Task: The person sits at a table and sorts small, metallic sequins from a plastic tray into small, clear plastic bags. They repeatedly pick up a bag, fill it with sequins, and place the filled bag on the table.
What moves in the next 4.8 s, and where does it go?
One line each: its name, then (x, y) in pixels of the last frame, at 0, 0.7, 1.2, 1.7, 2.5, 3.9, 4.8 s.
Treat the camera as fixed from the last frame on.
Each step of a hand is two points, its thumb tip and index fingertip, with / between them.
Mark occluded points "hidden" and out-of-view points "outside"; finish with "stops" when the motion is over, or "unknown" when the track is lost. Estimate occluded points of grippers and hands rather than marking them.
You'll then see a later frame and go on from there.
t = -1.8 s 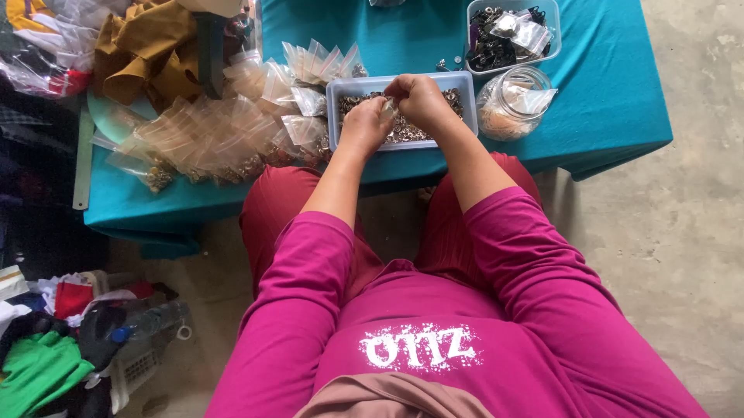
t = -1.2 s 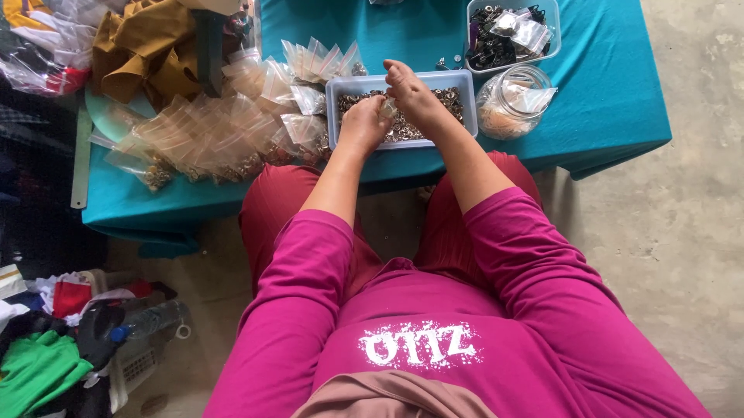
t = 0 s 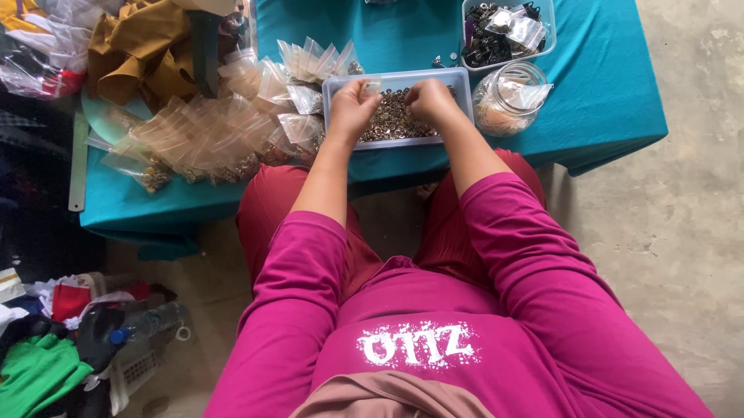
small clear zip bag: (371, 92) (390, 106) stops
left hand: (380, 97)/(379, 84) (396, 118)/(389, 98) (398, 118)/(389, 99) (398, 120)/(391, 102) (398, 120)/(390, 100) (394, 120)/(389, 105) (397, 115)/(401, 89)
right hand: (414, 110)/(403, 106) (410, 92)/(407, 89) (409, 102)/(401, 86) (402, 96)/(396, 86) (406, 103)/(396, 91) (388, 74)/(383, 63) (399, 111)/(394, 103)

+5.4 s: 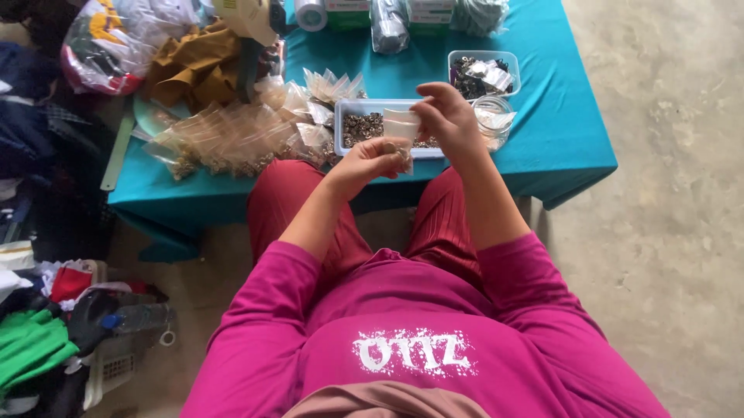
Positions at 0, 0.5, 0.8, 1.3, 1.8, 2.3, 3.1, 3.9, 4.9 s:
small clear zip bag: (400, 137) (401, 171) (399, 219) (212, 171) (191, 153) (170, 152) stops
small clear zip bag: (498, 120) (498, 120) (498, 120) (498, 120) (498, 120) (497, 119) (414, 174) (400, 200) (390, 227)
left hand: (401, 158)/(407, 147) (411, 199)/(414, 180) (385, 212)/(391, 204) (200, 172)/(207, 167) (185, 157)/(179, 147) (171, 189)/(126, 178) (412, 184)/(406, 138) (403, 197)/(400, 197) (407, 210)/(420, 201)
right hand: (418, 105)/(420, 88) (416, 159)/(422, 161) (407, 213)/(408, 210) (405, 210)/(399, 199) (408, 215)/(403, 205) (527, 134)/(501, 113) (431, 172)/(431, 166) (411, 201)/(405, 193) (409, 224)/(402, 217)

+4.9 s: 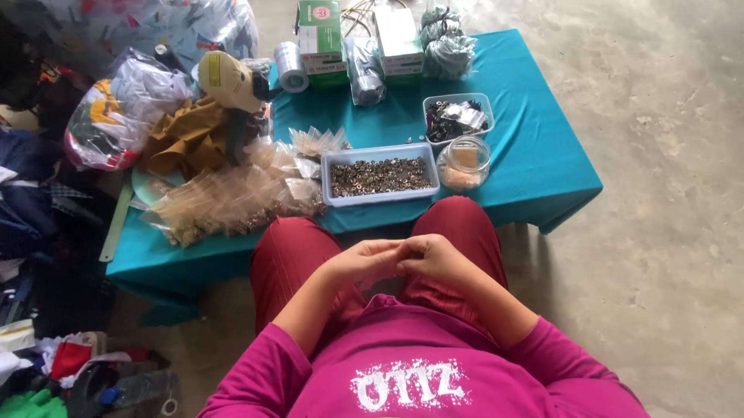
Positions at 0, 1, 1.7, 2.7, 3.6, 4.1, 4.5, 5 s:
small clear zip bag: (381, 274) (363, 248) (364, 241) (330, 160) (344, 160) (349, 164) (358, 169) (361, 171)
left hand: (396, 255)/(409, 244) (381, 244)/(399, 227) (381, 244)/(394, 230) (343, 159)/(329, 142) (362, 167)/(347, 146) (362, 169)/(351, 151) (366, 179)/(358, 160) (370, 182)/(361, 161)
right hand: (400, 268)/(393, 262) (381, 252)/(372, 254) (379, 235)/(374, 239) (398, 178)/(407, 173) (382, 188)/(386, 180) (385, 167)/(385, 160) (384, 160)/(381, 152) (374, 160)/(370, 151)

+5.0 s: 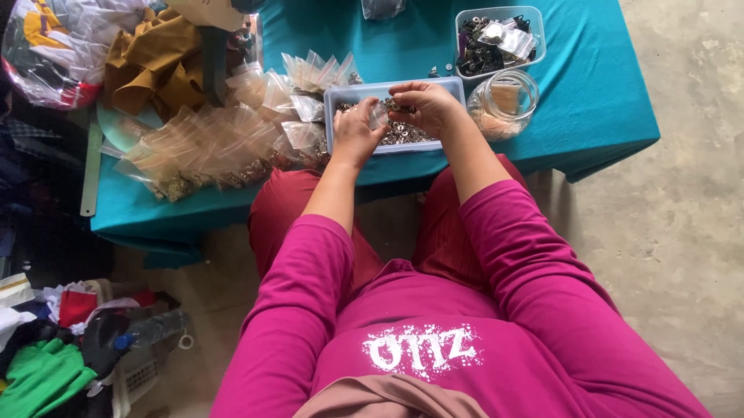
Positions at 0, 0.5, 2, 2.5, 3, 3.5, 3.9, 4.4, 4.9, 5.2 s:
right hand: (395, 101)/(390, 88) (393, 107)/(389, 94) (394, 116)/(384, 102) (394, 115)/(385, 98) (389, 109)/(385, 98) (394, 113)/(385, 99) (389, 111)/(382, 96) (386, 113)/(381, 100) (390, 111)/(381, 98) (391, 100)/(379, 97)

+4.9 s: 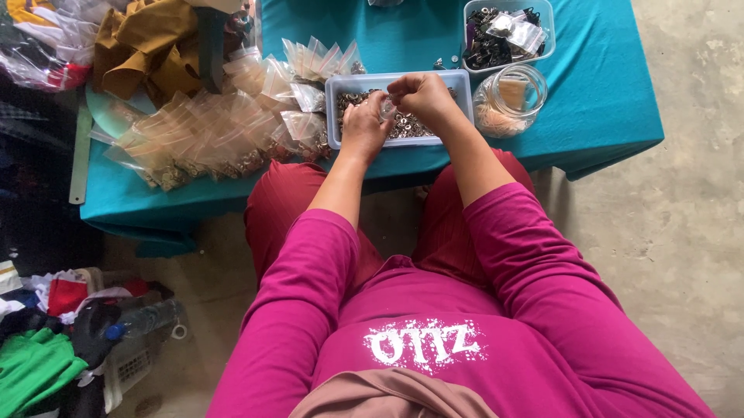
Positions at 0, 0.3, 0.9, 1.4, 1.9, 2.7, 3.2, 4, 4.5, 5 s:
left hand: (394, 114)/(386, 97) (393, 117)/(387, 97) (392, 116)/(385, 94) (391, 119)/(386, 79) (388, 114)/(378, 84) (388, 118)/(377, 85) (388, 120)/(381, 88) (391, 121)/(385, 91) stops
right hand: (395, 104)/(386, 90) (397, 93)/(385, 89) (410, 60)/(387, 72) (413, 80)/(405, 83) (401, 137)/(402, 120) (417, 80)/(411, 82) (410, 94)/(408, 86) (395, 101)/(390, 94) stops

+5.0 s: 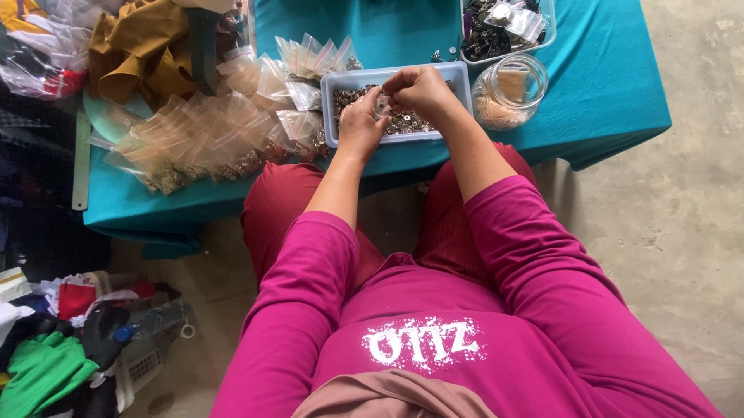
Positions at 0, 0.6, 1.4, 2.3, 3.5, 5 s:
small clear zip bag: (381, 106) (382, 105) (381, 105) (385, 104) (389, 102) (174, 158)
left hand: (387, 116)/(381, 86) (387, 115)/(382, 86) (384, 114)/(383, 88) (399, 113)/(376, 73) (401, 125)/(401, 118) (181, 173)/(159, 165)
right hand: (393, 99)/(381, 90) (392, 100)/(382, 87) (394, 92)/(377, 85) (386, 95)/(391, 95) (391, 84)/(396, 91) (408, 170)/(402, 164)

